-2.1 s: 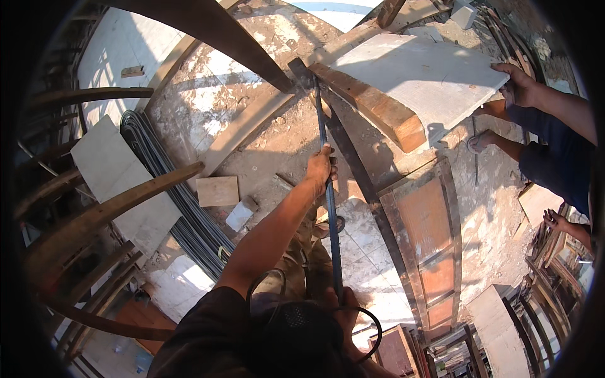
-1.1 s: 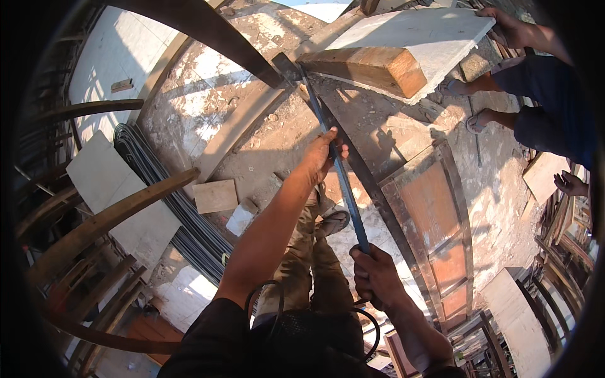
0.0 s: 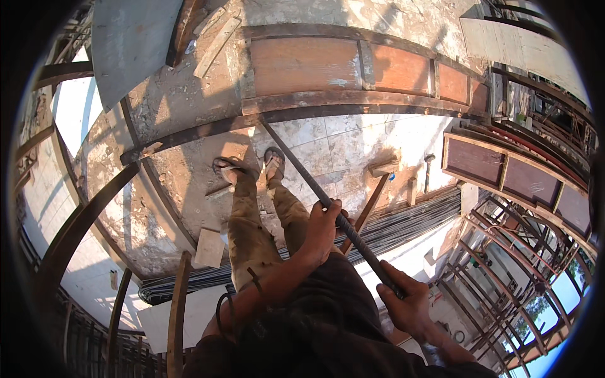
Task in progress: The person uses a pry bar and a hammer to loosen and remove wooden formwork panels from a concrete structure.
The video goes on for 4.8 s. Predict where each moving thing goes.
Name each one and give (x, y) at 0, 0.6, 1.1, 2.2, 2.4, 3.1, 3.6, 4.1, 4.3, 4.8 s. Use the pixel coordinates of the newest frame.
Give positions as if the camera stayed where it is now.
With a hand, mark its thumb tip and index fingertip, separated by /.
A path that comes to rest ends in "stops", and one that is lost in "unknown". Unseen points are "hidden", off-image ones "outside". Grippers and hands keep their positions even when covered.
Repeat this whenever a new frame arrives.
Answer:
long steel crowbar: (326, 202) (334, 206) (314, 204) (337, 192) (333, 199) (382, 194) (366, 146) (344, 116) (343, 118) (328, 90)
left hand: (335, 199)/(337, 204) (346, 209)/(341, 211) (329, 205)/(322, 211) (344, 197)/(339, 200) (339, 208)/(335, 210) (381, 247)/(395, 219) (385, 128)/(357, 136) (363, 85)/(333, 101) (361, 83)/(336, 100) (376, 44)/(353, 55)
right hand: (379, 289)/(384, 264) (366, 293)/(371, 276) (339, 297)/(348, 279) (379, 275)/(380, 262) (368, 282)/(373, 268) (405, 246)/(399, 230) (381, 214)/(364, 207) (385, 213)/(377, 211) (393, 205)/(386, 204) (419, 171)/(422, 173)

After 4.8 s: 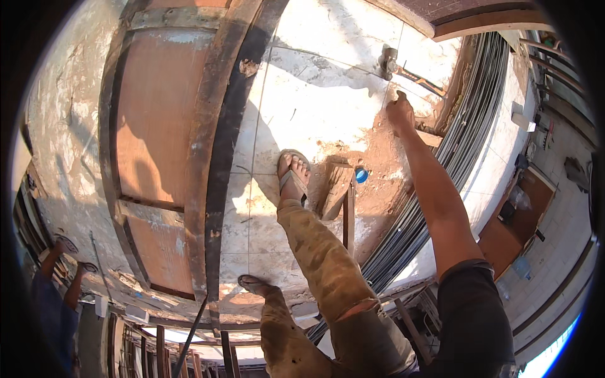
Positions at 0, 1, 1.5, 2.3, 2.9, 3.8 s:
long steel crowbar: (189, 338) outside outside outside outside outside
ball-peen hammer with black and orange handle: (410, 76) (391, 254) outside outside outside hidden
right hand: (392, 103)/(402, 91) (370, 251)/(374, 247) outside outside outside unknown

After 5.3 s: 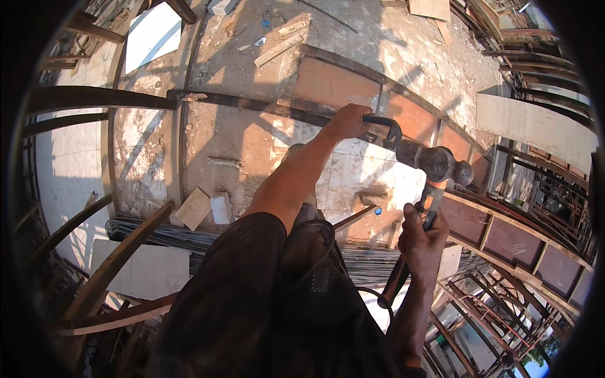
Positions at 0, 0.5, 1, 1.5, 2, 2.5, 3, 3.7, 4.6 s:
long steel crowbar: (365, 119) (362, 117) (368, 120) (347, 102) (386, 62) (366, 140) (371, 137) (376, 134) (352, 46)
ball-peen hammer with black and orange handle: (422, 217) (385, 222) (435, 206) (426, 242) (413, 244) (418, 241) (391, 240) (364, 246) (363, 229)
left hand: (368, 123)/(370, 117) (364, 128)/(368, 118) (366, 127)/(368, 118) (398, 98)/(390, 97) (400, 66)/(396, 64) (400, 156)/(391, 155) (399, 20)/(389, 25) (397, 137)/(386, 137) (368, 17)/(360, 24)
right hand: (414, 208)/(414, 216) (375, 215)/(379, 219) (444, 203)/(439, 217) (419, 227)/(421, 235) (405, 231)/(409, 238) (410, 228)/(413, 234) (381, 231)/(384, 236) (357, 240)/(361, 245) (355, 225)/(357, 229)

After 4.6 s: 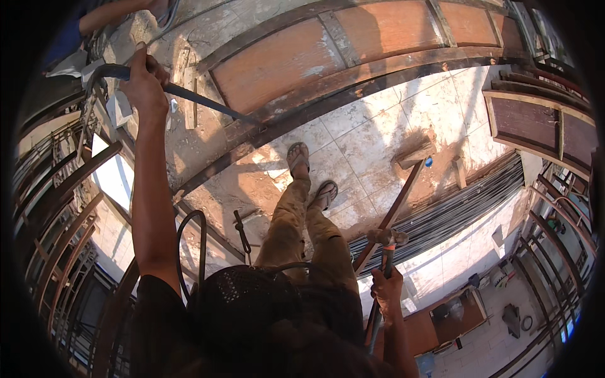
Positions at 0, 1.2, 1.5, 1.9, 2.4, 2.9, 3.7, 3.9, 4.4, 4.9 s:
long steel crowbar: (180, 92) (375, 121) (339, 87) (317, 59) (263, 22) (279, 6) (494, 73) (509, 83) (507, 91) (457, 7)
ball-peen hammer with black and orange handle: (385, 274) (422, 210) (405, 203) (407, 212) (413, 218) (412, 209) stops
left hand: (142, 42)/(147, 64) (343, 103)/(337, 137) outside/(282, 48) outside outside outside unknown
right hand: (374, 271)/(379, 274) (422, 200)/(423, 203) (407, 203)/(408, 204) (408, 217)/(414, 212) (405, 229)/(417, 221) (399, 189)/(399, 187) (447, 51)/(427, 73) (467, 58)/(448, 77) (469, 74)/(462, 80) (461, 76)/(451, 71)

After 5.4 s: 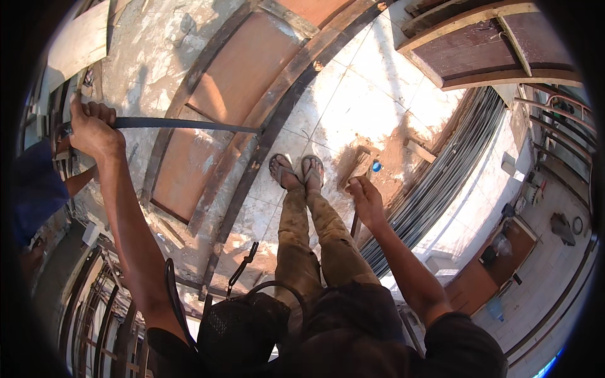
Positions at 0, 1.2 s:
long steel crowbar: (161, 123) (180, 109)
left hand: (67, 101)/(76, 121) (213, 231)/(210, 225)
right hand: (345, 179)/(342, 177) (137, 45)/(149, 52)

